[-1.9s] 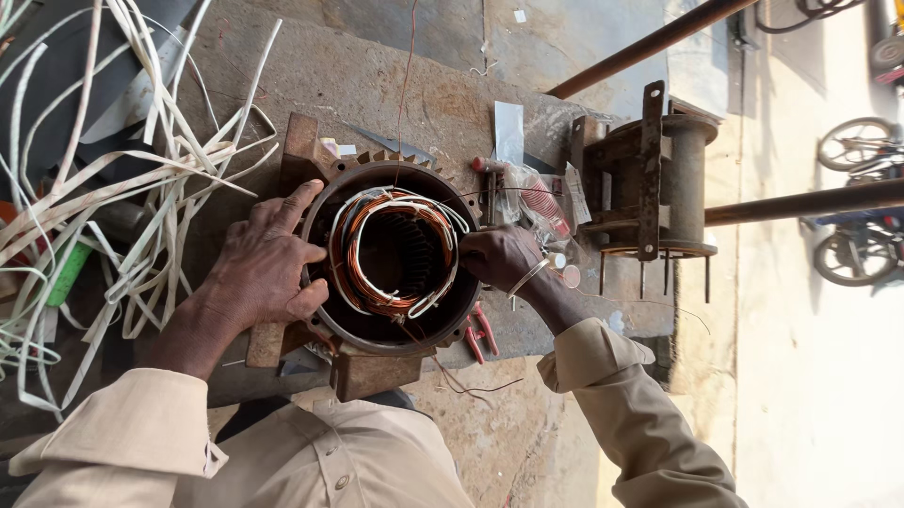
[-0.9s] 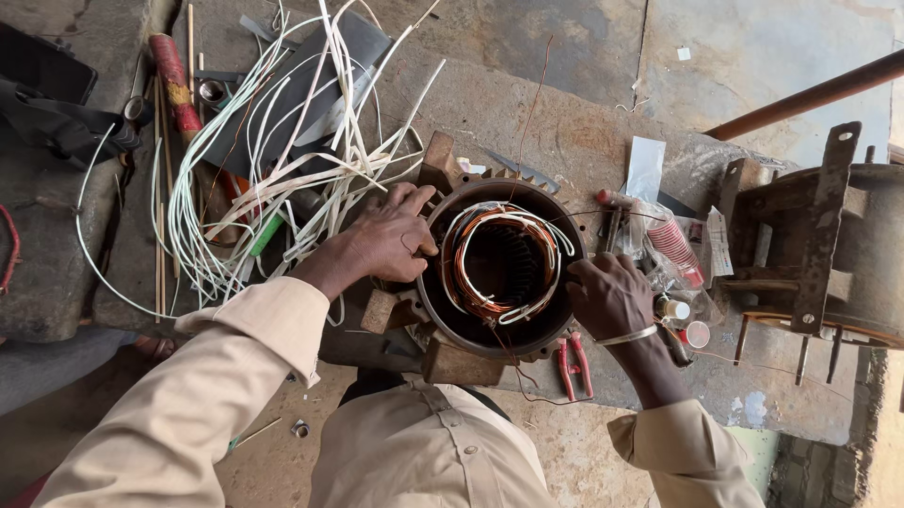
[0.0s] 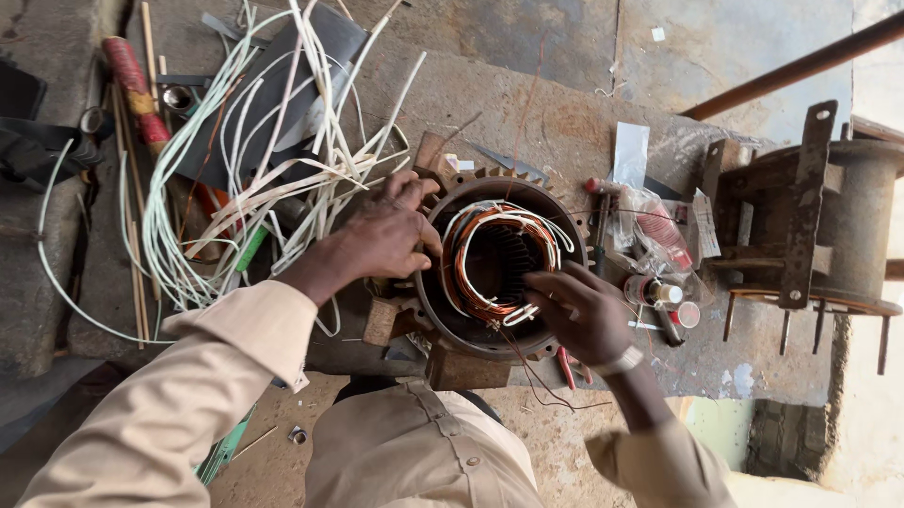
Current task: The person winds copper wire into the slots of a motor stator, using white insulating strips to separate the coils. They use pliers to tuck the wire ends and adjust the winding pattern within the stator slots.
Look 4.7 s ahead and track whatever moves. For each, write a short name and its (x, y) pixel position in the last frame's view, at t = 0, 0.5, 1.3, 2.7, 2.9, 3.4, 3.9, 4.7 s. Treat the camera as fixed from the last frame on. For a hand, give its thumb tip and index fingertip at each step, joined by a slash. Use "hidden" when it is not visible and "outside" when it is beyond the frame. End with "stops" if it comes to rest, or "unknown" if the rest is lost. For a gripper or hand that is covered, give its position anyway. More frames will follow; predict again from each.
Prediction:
long thin copper winding wire: (760, 347) (760, 347) (760, 347) (760, 347) (760, 347) (760, 347) (760, 347) (721, 352)
copper lead wire: (441, 144) (407, 231) (319, 248) (253, 229) (262, 225) (279, 222) (340, 201) hidden
left hand: (424, 269)/(435, 255) (421, 243)/(426, 237) (353, 226)/(352, 221) (242, 190)/(249, 177) (240, 193)/(262, 181) (252, 196)/(269, 188) (415, 263)/(410, 244) unknown
right hand: (533, 300)/(530, 280) (437, 262)/(432, 243) (441, 268)/(433, 250) (427, 273)/(423, 255) (431, 269)/(427, 252) (431, 273)/(427, 256) (641, 350)/(635, 336) (590, 334)/(612, 297)

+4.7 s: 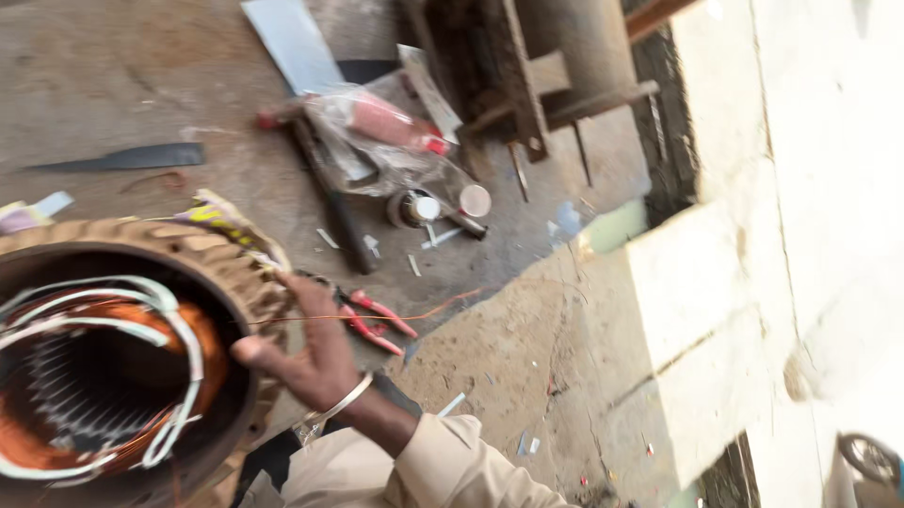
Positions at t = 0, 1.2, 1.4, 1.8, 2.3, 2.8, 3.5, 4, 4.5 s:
long thin copper winding wire: (381, 316) (397, 303) (434, 299) (492, 265) (460, 287) (456, 307) stops
right hand: (248, 361)/(286, 275) (457, 318)/(492, 319) unknown

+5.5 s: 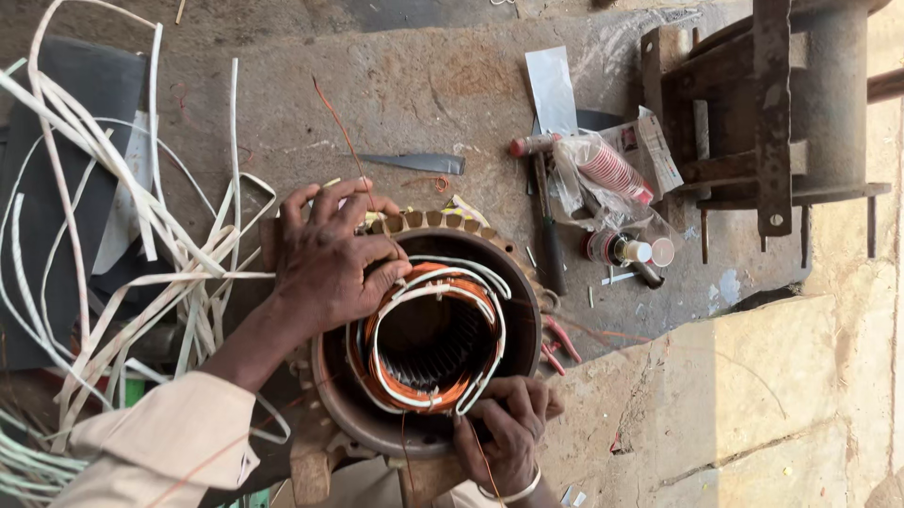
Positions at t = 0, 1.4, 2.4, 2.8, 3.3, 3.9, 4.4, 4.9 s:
copper lead wire: (240, 440) (240, 440) (240, 440) (240, 440) (160, 463) (136, 492) (233, 434) (309, 349)
short copper lead wire: (483, 454) outside outside outside stops
left hand: (406, 273)/(394, 263) (420, 450)/(414, 441) (478, 457)/(489, 440) (462, 476)/(471, 458) (285, 470)/(281, 447) (288, 471)/(282, 451) (341, 416)/(338, 399) (325, 367)/(330, 357)
right hand: (457, 423)/(466, 410) (506, 314)/(464, 282) outside outside (601, 504)/(600, 479) outside (615, 492)/(605, 474) (664, 460)/(653, 441)

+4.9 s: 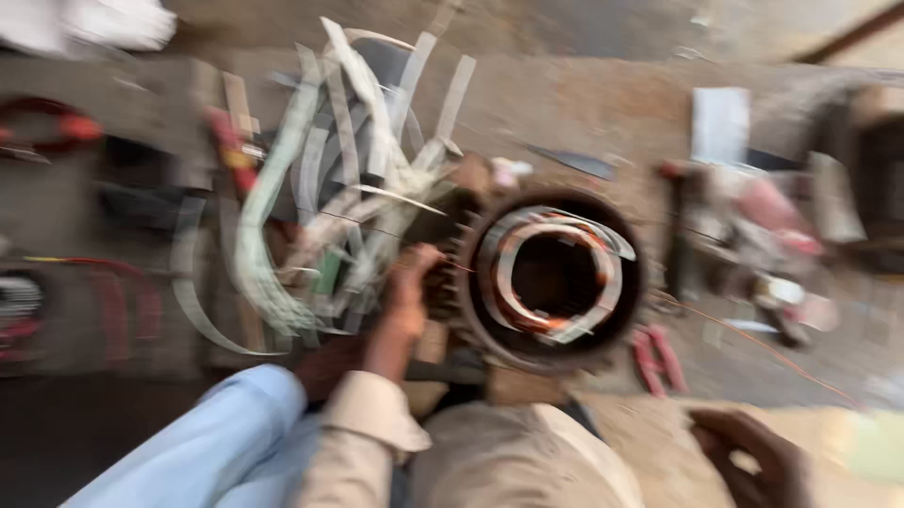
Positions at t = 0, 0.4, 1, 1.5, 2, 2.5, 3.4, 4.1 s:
long thin copper winding wire: (763, 343) (763, 343) (763, 343) (763, 343) (763, 343) (763, 343) (808, 366) (773, 360)
copper lead wire: (381, 233) (357, 227) (329, 222) (349, 219) (321, 193) (349, 229) (392, 238) (370, 223)
left hand: (389, 249)/(394, 248) (373, 262)/(361, 259) (412, 252)/(407, 244) (450, 258)/(453, 247) (424, 270)/(424, 251) (413, 270)/(409, 248) (402, 248)/(400, 220) (677, 356)/(677, 299)
right hand: (668, 422)/(661, 402) (589, 385)/(583, 366) (429, 274)/(409, 261) (529, 306)/(509, 270) (528, 281)/(502, 273) (509, 292)/(488, 274) (666, 305)/(673, 283) (868, 418)/(863, 399)

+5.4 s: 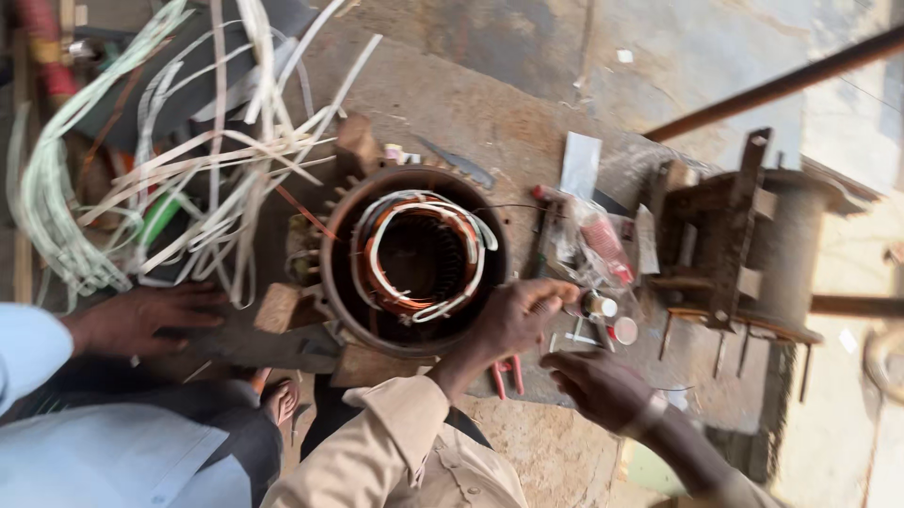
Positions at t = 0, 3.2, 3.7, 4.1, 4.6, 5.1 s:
long thin copper winding wire: (572, 339) hidden (588, 277) (468, 307) (376, 261) (493, 300)

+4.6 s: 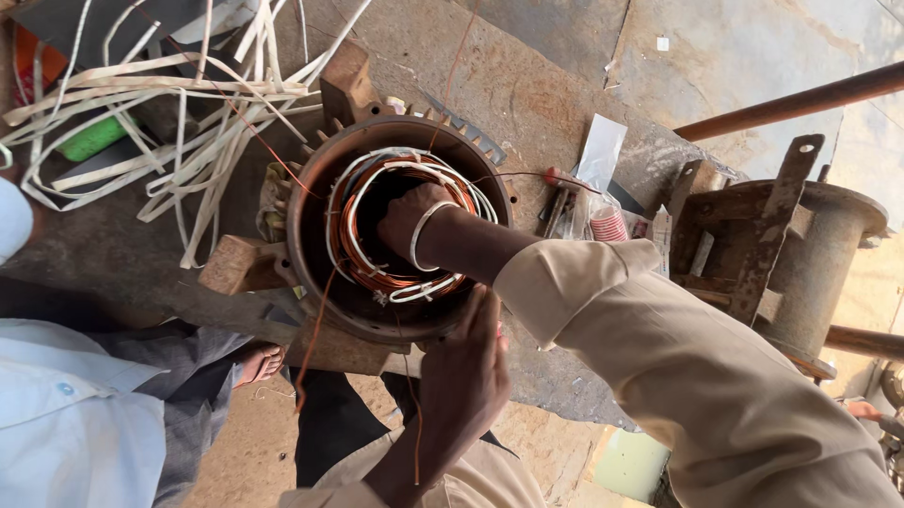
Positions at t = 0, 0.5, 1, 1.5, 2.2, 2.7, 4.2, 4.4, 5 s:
long thin copper winding wire: (395, 233) (480, 280) (496, 276) (497, 276) (489, 269) (484, 278) hidden hidden hidden
left hand: (498, 337)/(484, 283) (503, 316)/(492, 264) (465, 259)/(466, 262) (464, 258)/(462, 251) (454, 255)/(452, 229) (451, 245)/(455, 244) (506, 366)/(496, 306) (400, 449)/(415, 425) (278, 112)/(310, 97)
right hand: (411, 242)/(411, 241) (538, 298)/(540, 282) (526, 287)/(524, 278) (527, 282)/(530, 276) (519, 272)/(518, 270) (530, 325)/(520, 270) (553, 330)/(551, 273) (624, 367)/(607, 333) (566, 407)/(564, 389)

